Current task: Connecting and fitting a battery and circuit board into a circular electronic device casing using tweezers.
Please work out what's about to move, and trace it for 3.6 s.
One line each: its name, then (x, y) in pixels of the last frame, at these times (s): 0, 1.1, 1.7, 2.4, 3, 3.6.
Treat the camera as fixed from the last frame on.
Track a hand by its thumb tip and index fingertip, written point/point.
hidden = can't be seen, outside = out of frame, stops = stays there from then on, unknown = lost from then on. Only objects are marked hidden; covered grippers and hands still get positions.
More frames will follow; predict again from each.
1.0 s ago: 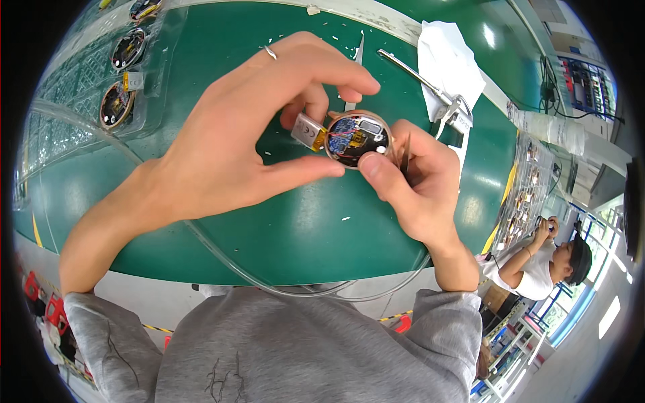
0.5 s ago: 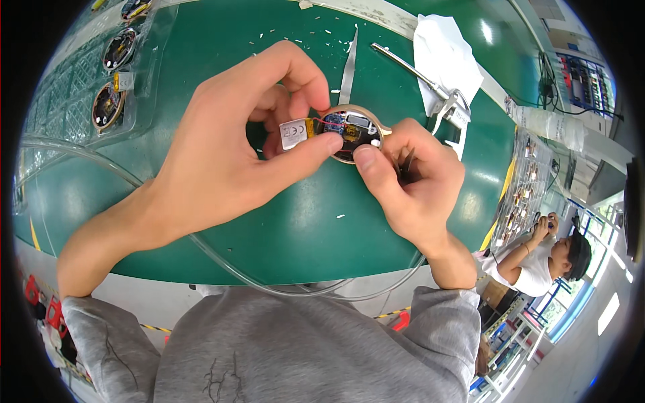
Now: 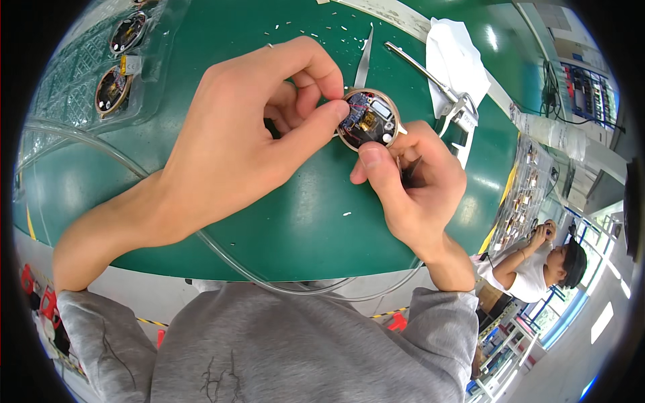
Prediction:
round rose-gold device casing: (369, 120) (367, 143) (361, 147) (356, 150) (355, 160) (356, 158)
silver battery with wired circuit board: (352, 111) (329, 124) (333, 132) (328, 129) (321, 148) (313, 128)
left hand: (329, 113)/(319, 101) (328, 141)/(353, 108) (327, 135)/(352, 116) (331, 143)/(349, 124) (325, 149)/(331, 133) (324, 137)/(335, 119)
right hand: (355, 153)/(376, 159) (357, 162)/(349, 112) (336, 187)/(360, 88) (331, 191)/(354, 98) (329, 201)/(348, 110) (338, 199)/(344, 116)

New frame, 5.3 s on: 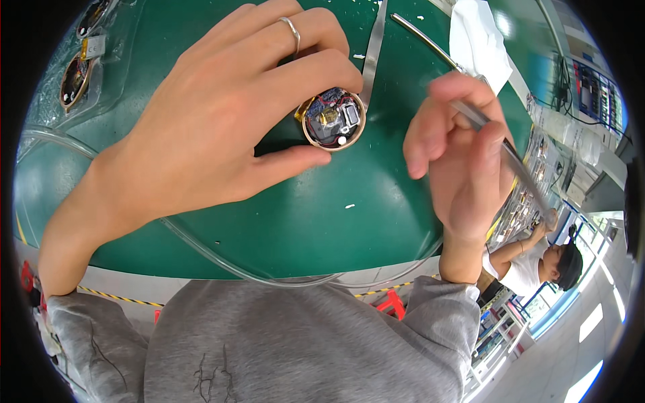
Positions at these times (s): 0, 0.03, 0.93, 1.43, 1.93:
round rose-gold device casing: (334, 119) (333, 120) (300, 104) (295, 101) (305, 97)
metal tweezers: (504, 151) (508, 147) (415, 174) (431, 173) (428, 179)
left hand: (309, 147)/(359, 86) (308, 148)/(358, 87) (301, 119)/(339, 47) (288, 123)/(324, 66) (287, 121)/(335, 60)
right hand: (507, 133)/(456, 44) (491, 128)/(440, 55) (351, 174)/(360, 133) (364, 167)/(381, 129) (363, 182)/(377, 134)

